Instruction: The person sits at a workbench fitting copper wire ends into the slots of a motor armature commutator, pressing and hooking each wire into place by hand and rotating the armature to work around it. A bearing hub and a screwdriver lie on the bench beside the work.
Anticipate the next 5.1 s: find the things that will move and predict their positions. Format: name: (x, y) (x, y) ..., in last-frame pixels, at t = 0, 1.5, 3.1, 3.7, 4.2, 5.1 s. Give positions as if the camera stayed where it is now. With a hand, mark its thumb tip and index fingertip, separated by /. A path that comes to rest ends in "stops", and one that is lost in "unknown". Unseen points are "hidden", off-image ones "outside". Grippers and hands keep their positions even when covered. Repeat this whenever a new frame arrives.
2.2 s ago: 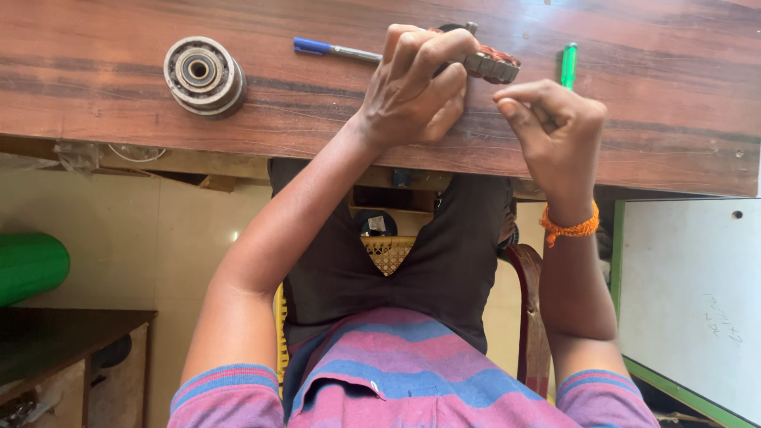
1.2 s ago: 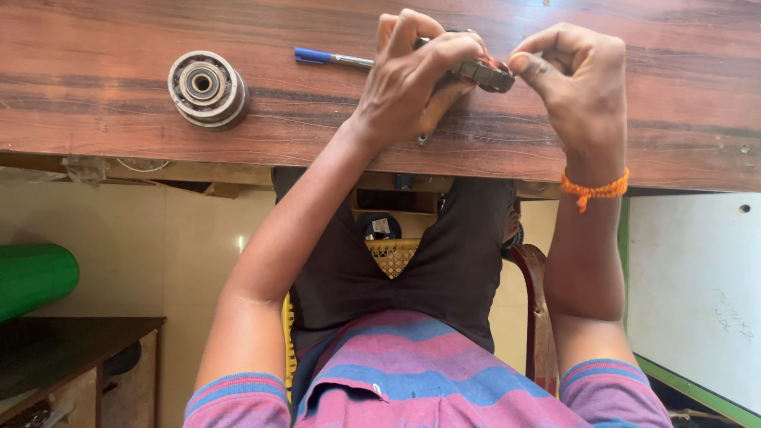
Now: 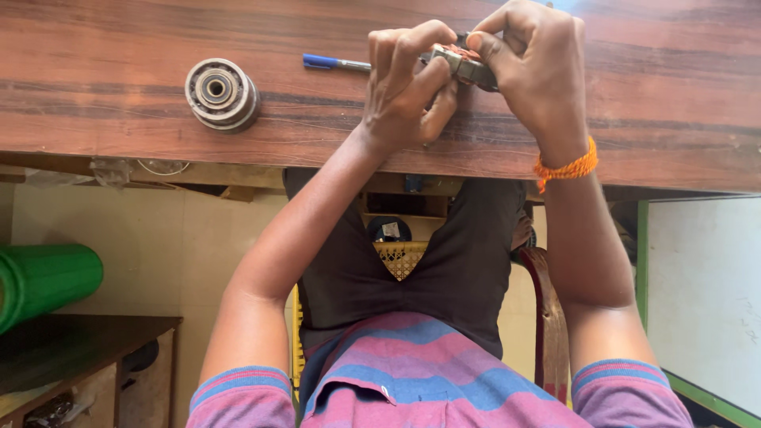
left hand: (448, 81)/(440, 77) (491, 81)/(497, 44) unknown
right hand: (477, 33)/(478, 36) (527, 97)/(516, 96) unknown

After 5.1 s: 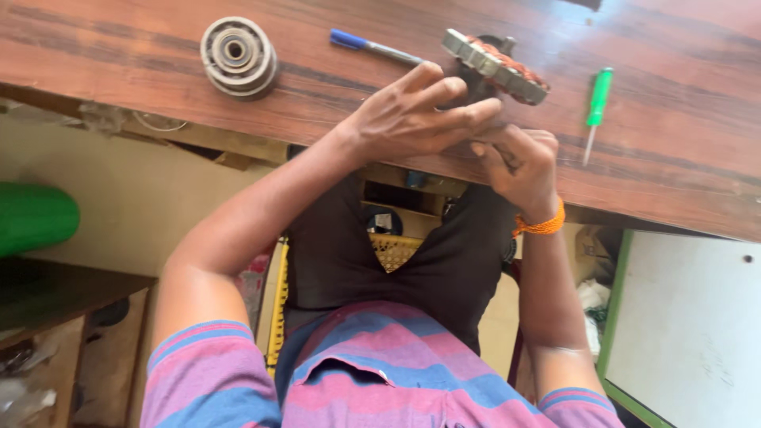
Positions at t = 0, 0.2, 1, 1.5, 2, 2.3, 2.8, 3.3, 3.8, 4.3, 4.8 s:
copper-wound motor armature: (495, 67) (493, 66) (491, 67) (510, 75) (495, 82) (500, 77) (488, 70) (495, 73) (496, 78) (506, 76) (498, 71)
left hand: (462, 134)/(492, 115) (465, 123)/(466, 115) (486, 101)/(478, 101) (485, 112)/(509, 77) (482, 98)/(501, 51) (486, 105)/(504, 87) (471, 94)/(463, 97) (475, 86)/(483, 63) (509, 108)/(519, 25) (512, 107)/(538, 80) (488, 99)/(473, 99)
right hand: (483, 142)/(483, 140) (505, 129)/(514, 129) (522, 47)/(524, 47) (541, 44)/(541, 41) (535, 137)/(533, 133) (478, 145)/(482, 141) (518, 110)/(522, 110) (519, 49)/(518, 46) (527, 101)/(533, 100) (485, 130)/(487, 126) (519, 112)/(525, 120)

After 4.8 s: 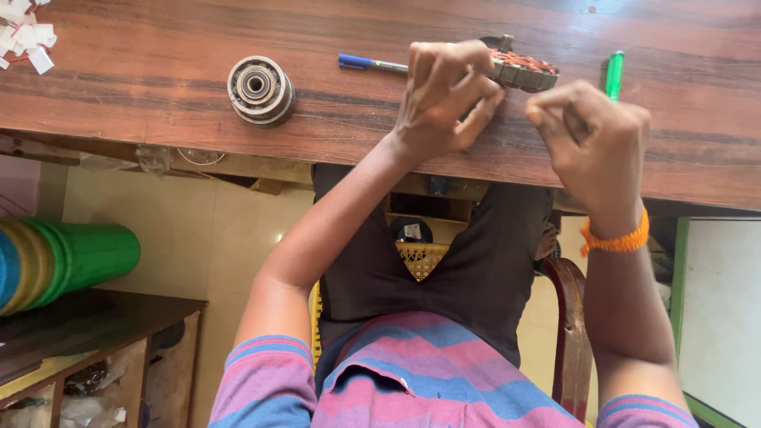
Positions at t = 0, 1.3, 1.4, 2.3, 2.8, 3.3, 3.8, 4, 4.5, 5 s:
left hand: (501, 95)/(485, 97) (508, 95)/(484, 79) (509, 96)/(487, 76) (496, 89)/(477, 96) (493, 88)/(482, 87) (512, 91)/(486, 80) (513, 106)/(513, 97) (508, 94)/(491, 95) (479, 84)/(465, 87) (518, 102)/(508, 74)
right hand: (534, 104)/(541, 110) (540, 81)/(546, 90) (541, 81)/(545, 88) (538, 101)/(543, 104) (518, 35)/(513, 34) (562, 75)/(560, 66) (520, 121)/(517, 116) (538, 109)/(539, 108) (519, 40)/(517, 46) (536, 44)/(537, 44)

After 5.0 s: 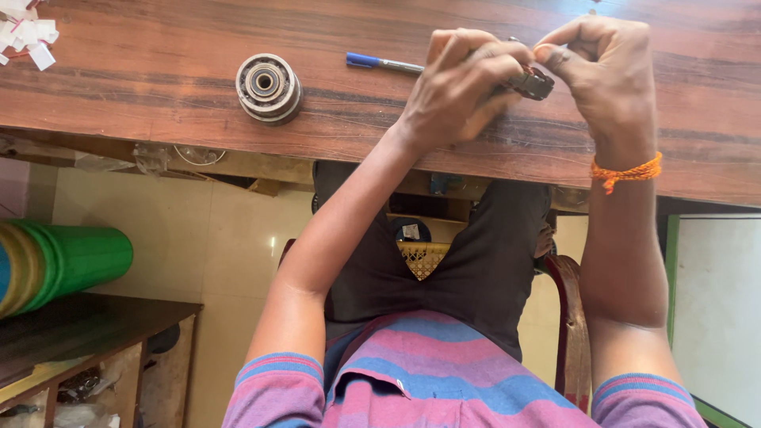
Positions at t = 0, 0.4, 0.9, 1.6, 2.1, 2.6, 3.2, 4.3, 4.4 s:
left hand: (521, 101)/(512, 73) (528, 93)/(519, 65) (513, 100)/(510, 99) (493, 85)/(483, 82) (510, 92)/(502, 81) (522, 97)/(521, 72) (508, 93)/(490, 97) (505, 97)/(483, 86) (509, 95)/(488, 81)
right hand: (538, 45)/(539, 45) (533, 80)/(539, 80) (530, 120)/(534, 122) (524, 44)/(525, 47) (546, 40)/(548, 38) (530, 92)/(535, 93) (541, 110)/(546, 114) (536, 48)/(536, 42) (546, 64)/(546, 56)

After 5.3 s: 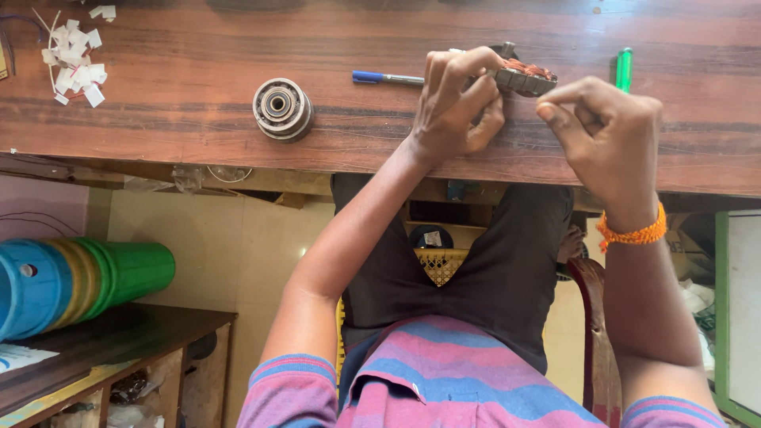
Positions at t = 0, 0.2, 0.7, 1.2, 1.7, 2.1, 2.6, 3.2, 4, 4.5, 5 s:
left hand: (495, 96)/(483, 97) (481, 92)/(474, 93) (488, 98)/(484, 90) (518, 96)/(507, 78) (515, 99)/(504, 104) (486, 91)/(472, 98) (495, 96)/(488, 91) (511, 96)/(497, 81) (517, 105)/(532, 77) (510, 98)/(496, 106) (492, 91)/(482, 91)
right hand: (544, 101)/(549, 99) (523, 67)/(526, 67) (526, 49)/(522, 48) (537, 91)/(543, 90) (540, 125)/(544, 124) (545, 70)/(552, 80) (527, 34)/(528, 34) (534, 113)/(532, 108) (523, 120)/(521, 111) (545, 119)/(544, 113) (522, 47)/(513, 45)

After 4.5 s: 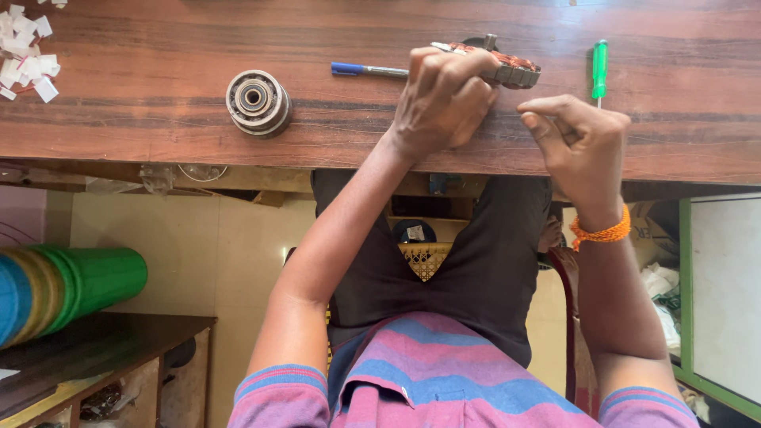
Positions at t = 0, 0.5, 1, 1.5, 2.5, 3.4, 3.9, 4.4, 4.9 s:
left hand: (490, 90)/(476, 98) (472, 83)/(463, 83) (493, 95)/(470, 83) (499, 102)/(505, 75) (464, 84)/(452, 84) (495, 92)/(486, 67) (490, 94)/(473, 98) (467, 85)/(454, 87) (498, 97)/(476, 83)
right hand: (524, 110)/(524, 104) (501, 38)/(492, 36) (526, 55)/(525, 48) (498, 108)/(498, 107) (495, 38)/(494, 40) (509, 100)/(515, 99) (527, 112)/(532, 111) (501, 36)/(495, 36) (543, 64)/(547, 61)

